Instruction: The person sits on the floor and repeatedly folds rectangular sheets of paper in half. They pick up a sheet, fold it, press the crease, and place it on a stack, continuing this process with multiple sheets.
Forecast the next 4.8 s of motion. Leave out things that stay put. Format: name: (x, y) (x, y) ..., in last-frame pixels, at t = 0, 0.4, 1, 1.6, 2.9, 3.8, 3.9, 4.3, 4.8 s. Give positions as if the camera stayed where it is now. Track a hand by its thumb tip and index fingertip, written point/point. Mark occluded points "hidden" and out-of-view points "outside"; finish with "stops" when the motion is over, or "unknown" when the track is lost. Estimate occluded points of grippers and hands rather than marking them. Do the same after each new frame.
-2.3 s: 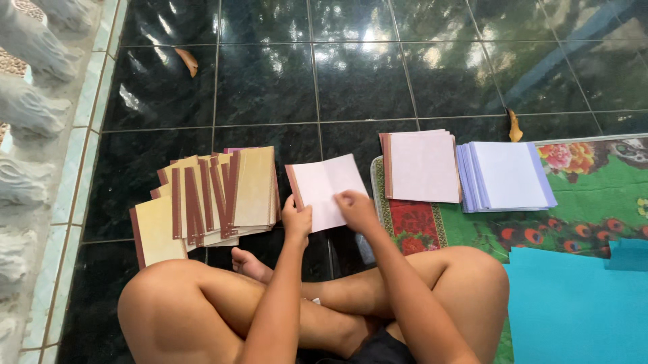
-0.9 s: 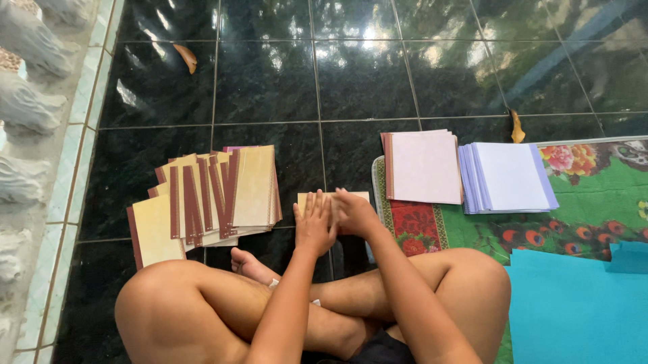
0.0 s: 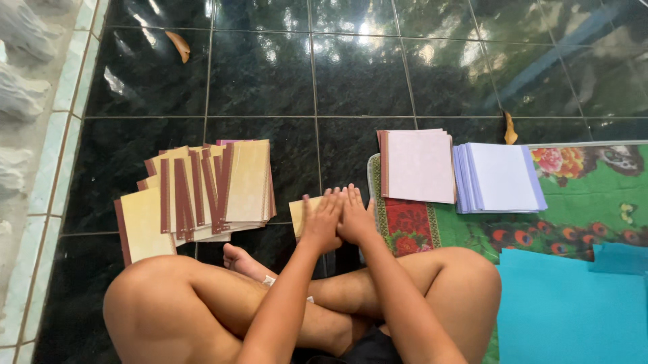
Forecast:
pink and yellow paper sheet with maroon border: (324, 215) (325, 212) (326, 210) (321, 214) (328, 199) (318, 196) (318, 193) (317, 191) (315, 199)
left hand: (335, 238)/(343, 195) (325, 230)/(307, 201) (329, 228)/(307, 200) (322, 226)/(295, 202) (327, 225)/(319, 198) (329, 229)/(320, 208) (325, 226)/(320, 203) (330, 219)/(319, 199) (331, 219)/(339, 198)
right hand: (334, 218)/(344, 189) (324, 219)/(344, 190) (336, 206)/(352, 185) (335, 207)/(351, 187) (332, 212)/(349, 201) (322, 207)/(336, 186) (325, 221)/(336, 198) (335, 224)/(341, 220) (342, 229)/(339, 210)

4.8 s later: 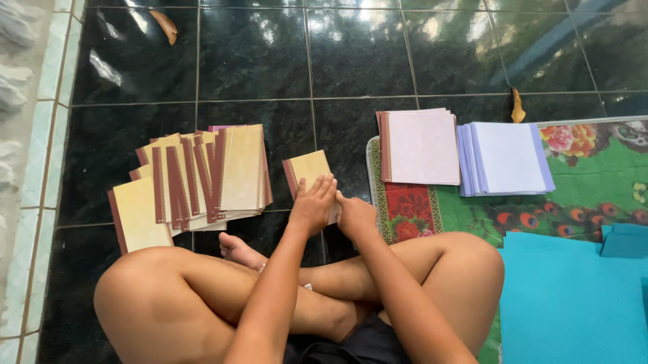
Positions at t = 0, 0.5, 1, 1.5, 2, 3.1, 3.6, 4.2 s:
pink and yellow paper sheet with maroon border: (312, 184) (315, 200) (316, 164) (251, 177) (243, 170) stops
pink and yellow paper sheet with maroon border: (420, 148) (420, 148) (420, 148) (420, 148) (420, 149) (316, 174) (321, 189) (311, 202)
left hand: (329, 203)/(337, 182) (323, 190)/(315, 164) (323, 187)/(312, 163) (267, 192)/(266, 177) (270, 191)/(262, 179) (304, 197)/(302, 196) (337, 223)/(337, 228) (315, 196)/(313, 193)
right hand: (340, 214)/(337, 194) (330, 217)/(338, 200) (329, 192)/(326, 184) (273, 189)/(276, 184) (368, 180)/(397, 163) (333, 184)/(340, 188) (336, 216)/(330, 192) (336, 205)/(324, 203)

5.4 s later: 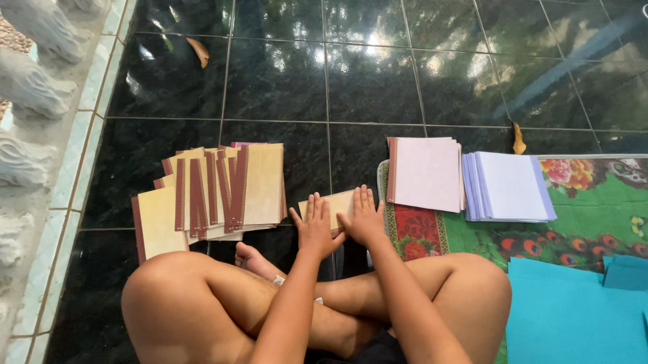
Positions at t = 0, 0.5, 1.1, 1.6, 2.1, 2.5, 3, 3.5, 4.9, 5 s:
left hand: (343, 235)/(326, 201) (335, 227)/(307, 204) (338, 230)/(307, 206) (347, 241)/(335, 202) (341, 236)/(309, 205) (343, 233)/(309, 205) (336, 232)/(318, 204) (335, 236)/(311, 206) (338, 227)/(317, 197) (342, 228)/(338, 199)
right hand: (338, 214)/(356, 189) (338, 211)/(356, 191) (338, 200)/(354, 184) (337, 205)/(354, 188) (328, 205)/(342, 184) (341, 204)/(361, 187) (334, 211)/(359, 192) (323, 211)/(336, 190) (345, 210)/(364, 192) (346, 210)/(363, 192)

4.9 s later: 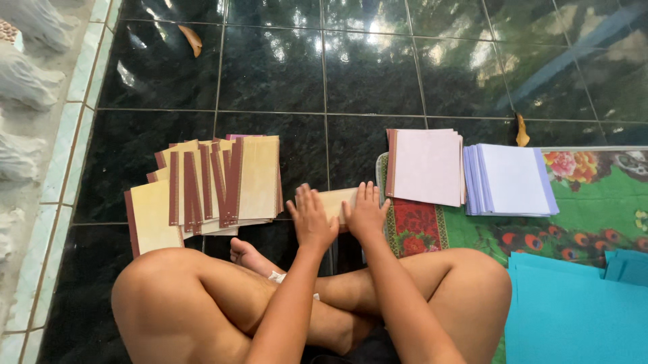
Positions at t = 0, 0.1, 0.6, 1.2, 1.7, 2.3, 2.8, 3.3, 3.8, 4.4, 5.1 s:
pink and yellow paper sheet with maroon border: (335, 209) (334, 209) (328, 210) (336, 155) (262, 178) stops
pink and yellow paper sheet with maroon border: (424, 167) (424, 167) (424, 167) (424, 167) (424, 167) (413, 166) (333, 180) (334, 188) (328, 191) (338, 209) (334, 206)
left hand: (335, 220)/(313, 190) (340, 220)/(336, 192) (313, 216)/(298, 189) (316, 226)/(306, 202) (312, 227)/(311, 207) (327, 228)/(309, 202) (324, 201)/(317, 202) (314, 215)/(311, 205) (339, 216)/(335, 230) (340, 222)/(331, 196) (344, 226)/(323, 195)
right hand: (343, 202)/(362, 184) (344, 202)/(361, 184) (343, 212)/(347, 196) (345, 169)/(352, 163) (277, 187)/(289, 190) (376, 193)/(386, 190) (332, 222)/(328, 213) (368, 180)/(373, 182) (339, 212)/(338, 205) (342, 226)/(338, 201) (341, 204)/(359, 188)

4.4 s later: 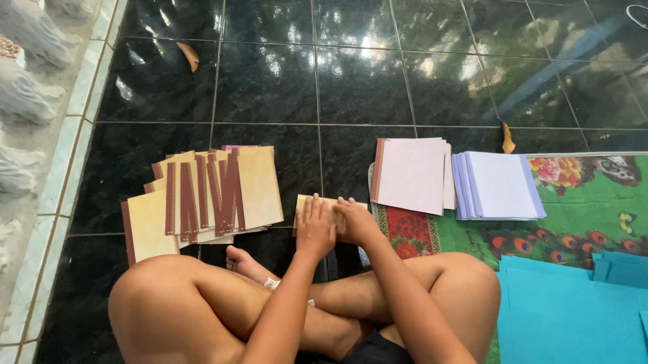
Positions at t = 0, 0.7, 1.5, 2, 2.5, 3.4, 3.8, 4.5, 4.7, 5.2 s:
pink and yellow paper sheet with maroon border: (331, 216) (326, 213) (328, 213) (329, 212) (330, 215) (327, 217) (323, 220) (287, 182) (264, 186) (249, 187)
left hand: (333, 229)/(324, 203) (337, 232)/(316, 202) (317, 229)/(300, 202) (335, 224)/(307, 199) (326, 224)/(306, 199) (327, 225)/(310, 201) (318, 218)/(315, 201) (319, 216)/(308, 208) (311, 217)/(304, 209) (320, 221)/(307, 199)
right hand: (335, 233)/(331, 208) (333, 211)/(352, 195) (300, 226)/(310, 199) (334, 214)/(356, 195) (332, 216)/(355, 196) (333, 221)/(340, 195) (330, 228)/(347, 227) (300, 194)/(304, 189) (274, 200)/(285, 197) (353, 202)/(380, 178)

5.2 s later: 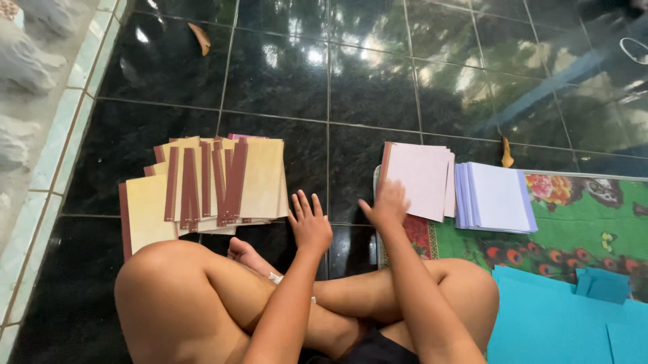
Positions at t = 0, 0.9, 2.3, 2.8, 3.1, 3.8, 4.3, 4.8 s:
pink and yellow paper sheet with maroon border: (413, 181) (417, 180) (319, 219) (330, 222) stops
left hand: (326, 219)/(314, 196) (333, 218)/(328, 211) (349, 216)/(341, 238) (328, 230)/(327, 206) (334, 224)/(324, 203) (332, 226)/(308, 202) (330, 226)/(308, 203) (338, 231)/(326, 205)
right hand: (361, 202)/(388, 180) (383, 196)/(383, 197) (344, 216)/(338, 213) (312, 222)/(319, 201) (338, 215)/(356, 200) (336, 222)/(355, 202) (337, 218)/(353, 198) (343, 219)/(358, 201)

